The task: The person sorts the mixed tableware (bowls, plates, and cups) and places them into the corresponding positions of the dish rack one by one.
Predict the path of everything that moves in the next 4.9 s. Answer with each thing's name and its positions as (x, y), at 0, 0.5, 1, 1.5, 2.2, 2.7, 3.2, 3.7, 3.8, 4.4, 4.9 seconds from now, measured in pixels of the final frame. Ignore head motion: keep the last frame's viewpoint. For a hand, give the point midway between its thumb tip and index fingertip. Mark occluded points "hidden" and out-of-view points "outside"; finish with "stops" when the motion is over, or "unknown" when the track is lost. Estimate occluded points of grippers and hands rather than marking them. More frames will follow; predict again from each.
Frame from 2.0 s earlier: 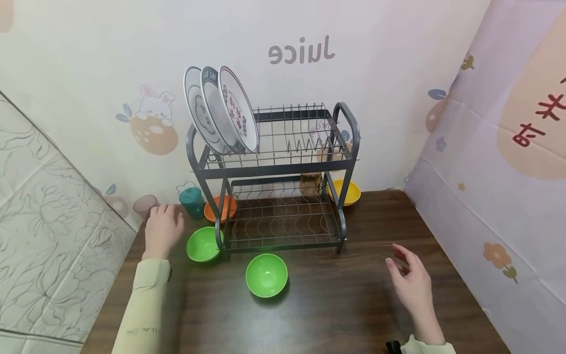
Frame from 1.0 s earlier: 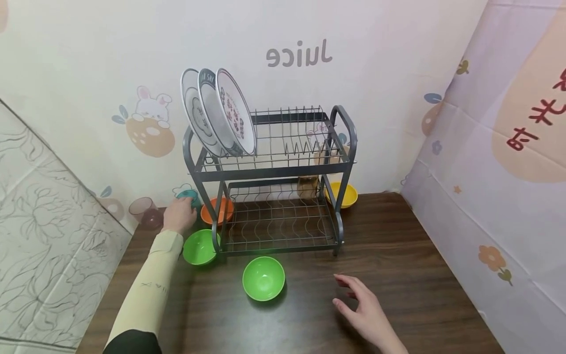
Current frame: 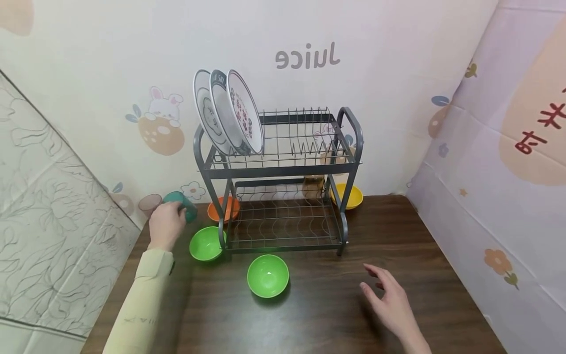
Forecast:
teal translucent cup: (181, 206) (175, 220) (206, 239) (260, 262) (297, 278) (302, 279) (304, 266) (305, 233) (303, 227) (288, 196) (284, 189)
left hand: (190, 209) (181, 221) (201, 239) (250, 260) (289, 274) (298, 277) (298, 280) (291, 282) (289, 283) (280, 283) (277, 283)
right hand: (374, 275) (403, 274) (396, 273) (358, 276) (325, 280) (315, 277) (316, 263) (314, 231) (312, 225) (294, 190) (292, 185)

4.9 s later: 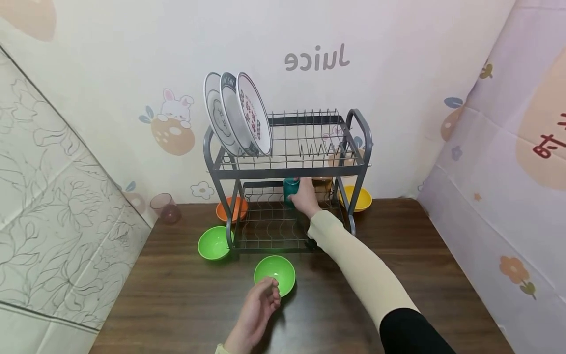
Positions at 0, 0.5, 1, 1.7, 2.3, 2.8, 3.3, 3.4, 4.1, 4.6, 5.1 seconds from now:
left hand: (283, 284) (283, 284) (282, 283) (269, 277) (227, 261) (197, 240) (186, 219) (184, 217) (165, 202) (179, 209) (178, 213)
right hand: (300, 187) (303, 177) (300, 177) (303, 177) (311, 201) (336, 243) (390, 265) (404, 267) (439, 277) (413, 281) (370, 289)

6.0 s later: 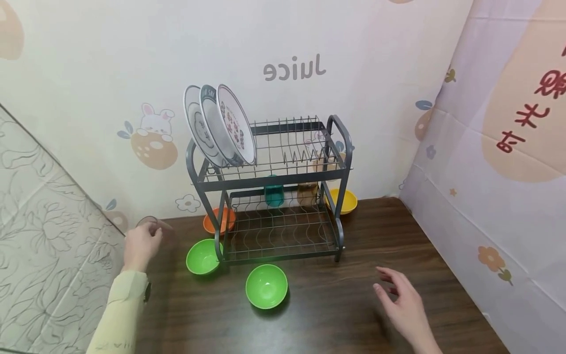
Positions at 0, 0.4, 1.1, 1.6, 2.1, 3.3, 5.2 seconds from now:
pink translucent cup: (156, 230) (154, 240) (176, 267) (228, 282) (291, 286) (286, 237) (243, 198)
left hand: (164, 230) (160, 242) (166, 268) (214, 277) (275, 284) (288, 300) (291, 311)
right hand: (387, 278) (437, 274) (422, 272) (372, 276) (331, 285) (296, 238) (249, 194)

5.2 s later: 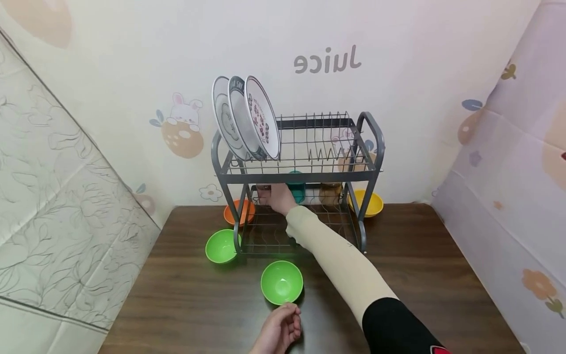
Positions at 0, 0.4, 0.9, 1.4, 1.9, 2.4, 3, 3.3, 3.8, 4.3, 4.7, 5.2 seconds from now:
yellow bowl: (367, 204) (367, 204) (367, 204) (367, 204) (367, 204) (367, 204) (374, 214) (379, 226) (411, 255) (411, 274) (399, 274) (374, 276)
left hand: (306, 313) (311, 312) (310, 309) (302, 311) (301, 309) (301, 310) (301, 310) (302, 309) (283, 298) (270, 282) (305, 297) (295, 290)
right hand: (270, 190) (274, 194) (314, 221) (400, 212) (386, 213) (385, 218) (380, 227) (388, 236) (420, 266) (425, 286) (414, 286) (386, 291)

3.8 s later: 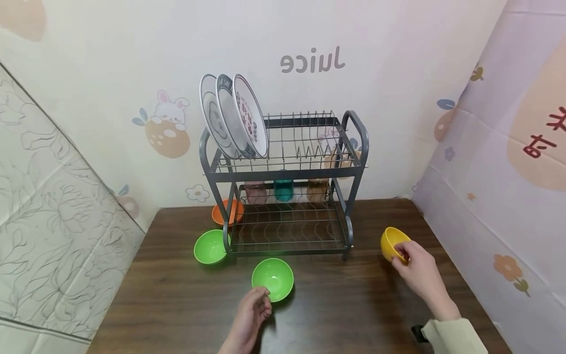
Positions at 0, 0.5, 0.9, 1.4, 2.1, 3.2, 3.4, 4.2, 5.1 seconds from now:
yellow bowl: (396, 246) (397, 264) (386, 264) (364, 267) (314, 292) (312, 269) (307, 252) (316, 221) (320, 215)
left hand: (276, 294) (262, 280) (297, 292) (287, 286) (305, 292) (320, 277) (318, 262) (331, 238) (337, 234)
right hand: (404, 256) (409, 275) (399, 275) (373, 282) (330, 308) (364, 286) (388, 278) (410, 278) (364, 290)

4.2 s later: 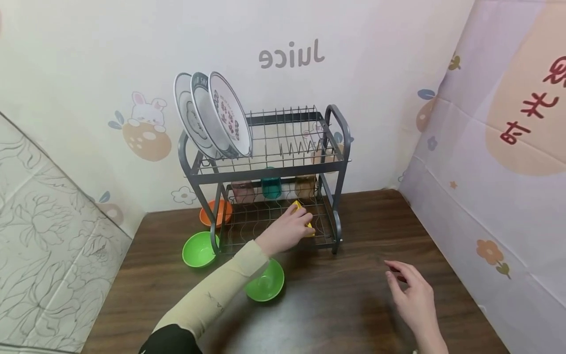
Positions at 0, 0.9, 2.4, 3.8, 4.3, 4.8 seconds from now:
green bowl: (264, 280) (264, 280) (264, 280) (262, 276) (273, 279) (298, 291)
left hand: (319, 234) (325, 229) (314, 239) (281, 300) (289, 303) (314, 315)
right hand: (397, 269) (352, 284) (391, 275) (331, 289) (323, 292) (311, 299)

